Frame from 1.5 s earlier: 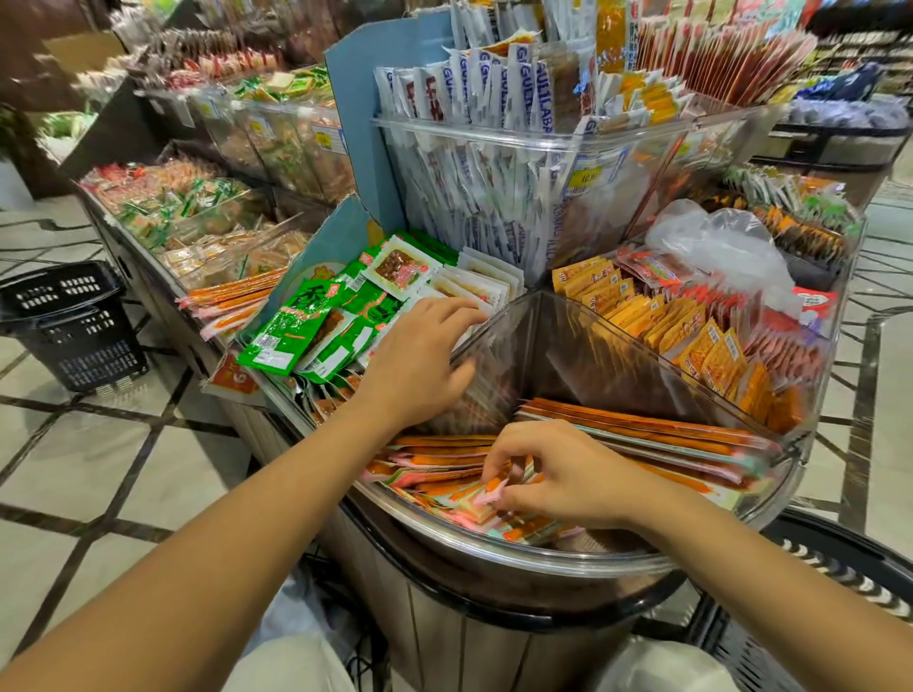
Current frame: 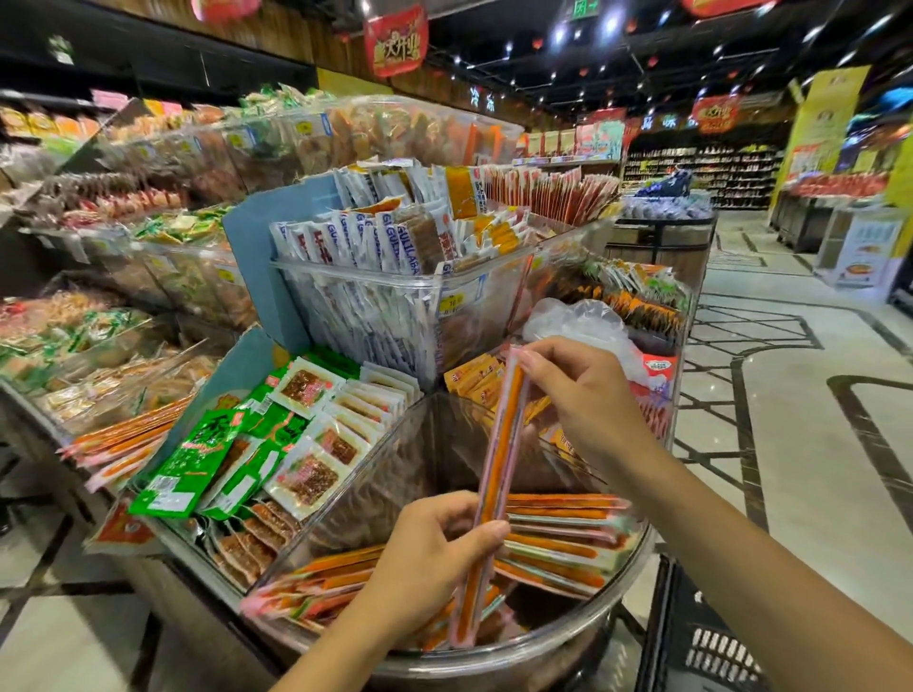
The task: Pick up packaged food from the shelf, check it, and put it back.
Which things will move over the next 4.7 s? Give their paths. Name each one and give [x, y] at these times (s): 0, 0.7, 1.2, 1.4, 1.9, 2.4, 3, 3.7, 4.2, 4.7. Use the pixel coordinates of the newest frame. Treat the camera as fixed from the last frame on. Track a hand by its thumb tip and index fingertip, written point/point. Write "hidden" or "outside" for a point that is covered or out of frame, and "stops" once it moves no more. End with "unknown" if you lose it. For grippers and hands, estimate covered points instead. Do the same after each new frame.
orange snack stick in pink wrapper: [491, 494] [481, 492] [499, 444] [494, 443] [462, 478] [528, 516] [530, 500] [540, 468] [538, 496] [541, 498]
left hand: [501, 519]/[507, 524] [502, 516]/[502, 520] [475, 507]/[471, 503] [448, 493]/[449, 487] [438, 385]/[435, 386] [501, 404]/[505, 405] [503, 387]/[507, 392] [491, 468]/[487, 461] [485, 502]/[490, 485] [372, 449]/[377, 427]
right hand: [526, 353]/[508, 372] [480, 448]/[475, 441] [518, 406]/[547, 410] [479, 464]/[465, 434] [461, 439]/[464, 451] [514, 386]/[511, 404] [523, 390]/[531, 395] [573, 454]/[585, 457] [572, 488]/[591, 474] [449, 505]/[448, 493]

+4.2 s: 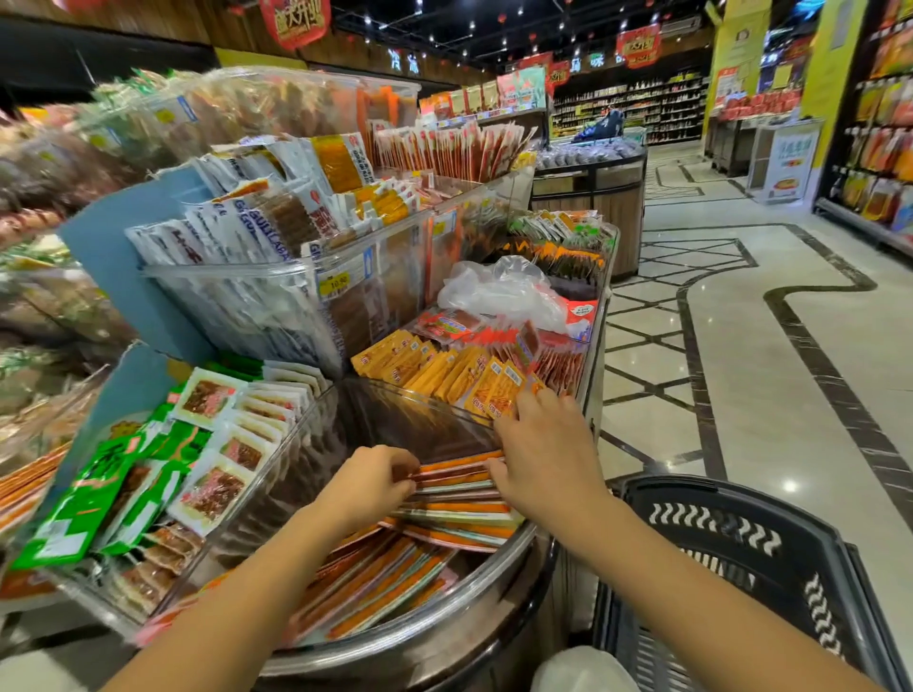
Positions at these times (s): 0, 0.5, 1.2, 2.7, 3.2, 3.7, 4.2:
orange snack stick in yellow wrapper: hidden hidden hidden [365, 451] [369, 449] [378, 408] [343, 451]
left hand: [412, 478]/[418, 460] [275, 450]/[278, 426] [274, 457]/[271, 436] [392, 511]/[387, 504] [381, 504]/[377, 511] [384, 510]/[379, 502] [322, 482]/[322, 473]
right hand: [480, 450]/[500, 432] [356, 491]/[359, 478] [335, 591]/[296, 589] [361, 327]/[365, 345] [401, 313]/[380, 345] [382, 393]/[394, 407] [357, 443]/[349, 422]

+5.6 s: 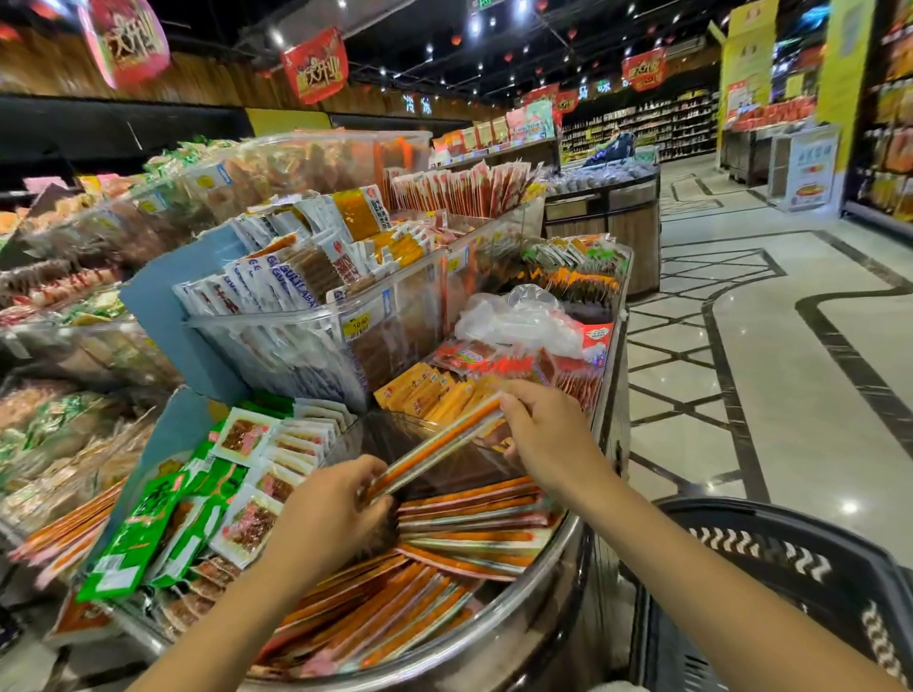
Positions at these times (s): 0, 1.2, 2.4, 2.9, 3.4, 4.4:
orange snack stick in yellow wrapper: [439, 445] [437, 497] stops
orange snack stick in pink wrapper: hidden hidden hidden hidden [343, 613] [381, 484]
left hand: [394, 494]/[396, 475] [399, 490]/[414, 464] [300, 496]/[298, 475] [299, 495]/[297, 473] [301, 495]/[299, 473] [397, 522]/[397, 519]
right hand: [508, 389]/[484, 388] [467, 473]/[481, 449] [316, 618]/[315, 616] [305, 623]/[302, 609] [310, 642]/[301, 623] [372, 376]/[379, 404]

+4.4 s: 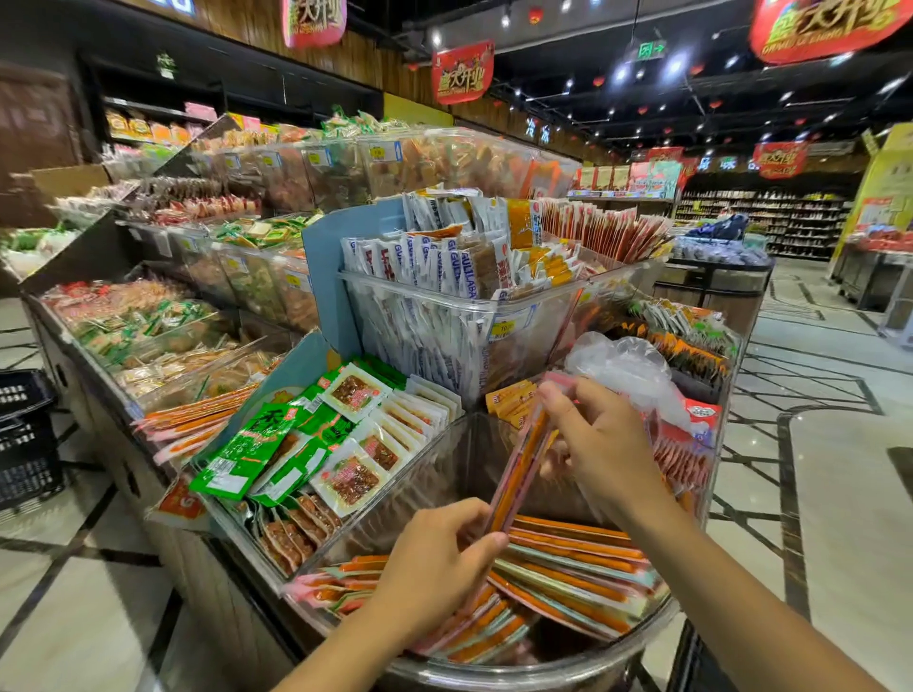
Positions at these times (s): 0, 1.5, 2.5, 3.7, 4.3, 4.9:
orange snack stick in pink wrapper: [511, 489] [519, 470] [506, 510] [565, 457] [580, 487] [567, 531]
left hand: [509, 532]/[506, 528] [496, 526]/[489, 527] [472, 390]/[473, 396] [573, 459]/[553, 428] [523, 489]/[518, 481] [509, 512]/[524, 500]
right hand: [543, 385]/[537, 413] [519, 477]/[532, 463] [503, 464]/[505, 474] [596, 368]/[601, 378] [620, 476]/[631, 479] [607, 521]/[634, 513]

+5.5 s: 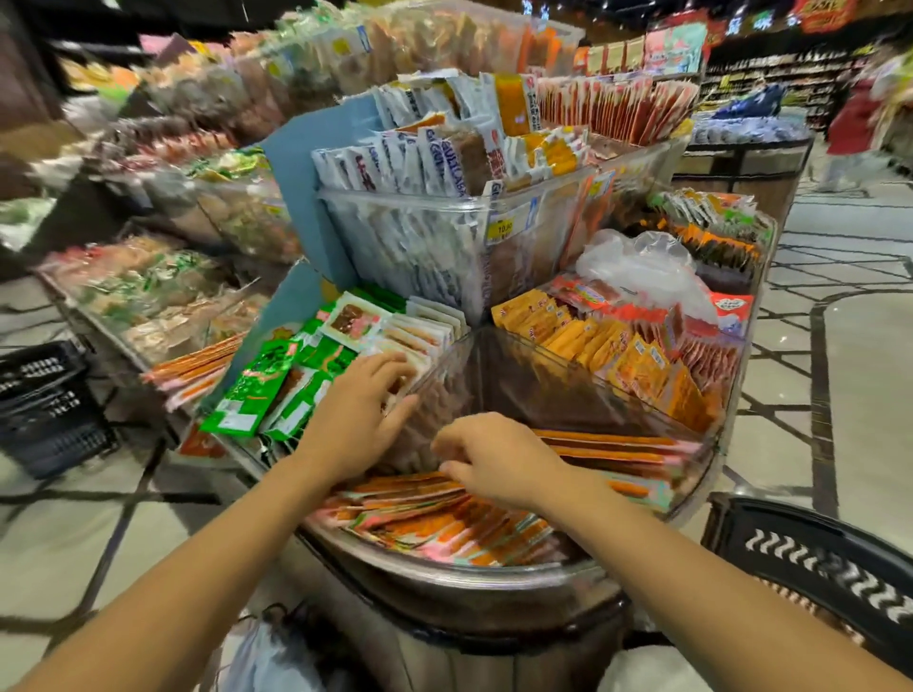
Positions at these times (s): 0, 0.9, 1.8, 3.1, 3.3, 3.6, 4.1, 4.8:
orange snack stick in yellow wrapper: hidden [446, 456] [517, 388] [547, 350] [527, 380] [531, 337] [542, 363] [598, 370]
left hand: [418, 398]/[412, 380] [399, 382]/[413, 374] [525, 447]/[502, 445] [507, 426]/[502, 424] [473, 401]/[457, 386] [478, 397]/[470, 391] [500, 436]/[507, 440] [507, 414]/[504, 398]
right hand: [438, 461]/[430, 451] [414, 466]/[425, 443] [570, 270]/[556, 294] [530, 407]/[502, 369] [518, 391]/[513, 383] [523, 335]/[531, 335] [550, 314]/[561, 314] [667, 319]/[638, 325]

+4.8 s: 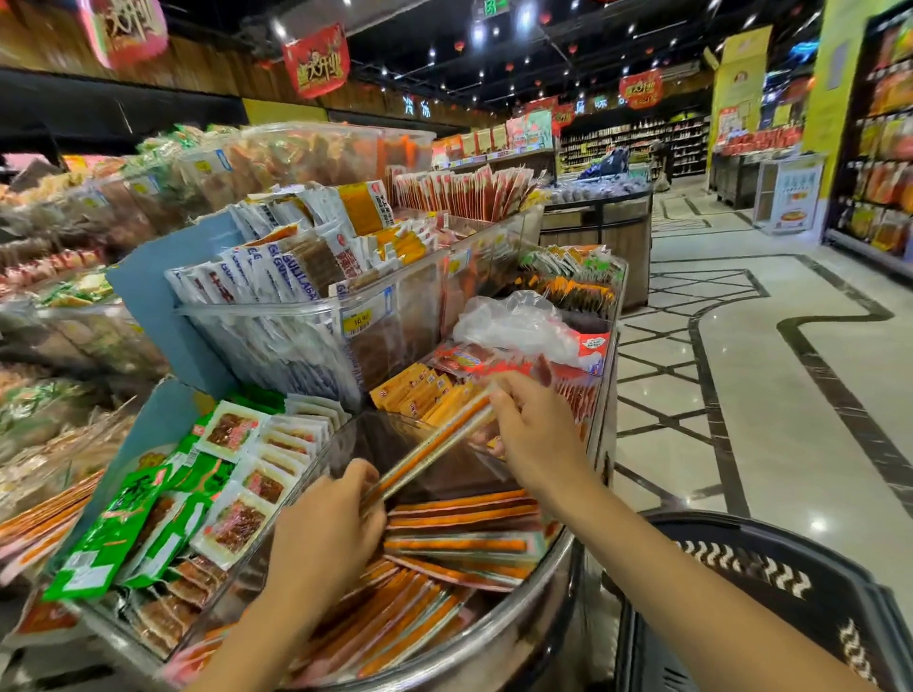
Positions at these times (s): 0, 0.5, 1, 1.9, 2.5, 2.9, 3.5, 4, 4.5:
orange snack stick in yellow wrapper: [435, 445] [470, 476] [472, 495] [407, 519] stops
orange snack stick in green wrapper: hidden hidden hidden hidden [322, 626] [324, 636] [357, 483] [372, 472] [359, 470]
left hand: [386, 497]/[380, 482] [405, 495]/[409, 494] [418, 507]/[429, 492] [272, 506]/[274, 484] [274, 504]/[275, 484] [272, 503]/[275, 482] [350, 511]/[353, 492] [373, 529]/[364, 544] [368, 522]/[371, 530]
right hand: [498, 383]/[479, 391] [493, 470]/[506, 463] [505, 474]/[519, 469] [308, 602]/[275, 600] [280, 631]/[272, 620] [282, 638]/[260, 628] [351, 414]/[362, 401] [387, 363]/[393, 400] [360, 445]/[356, 442]

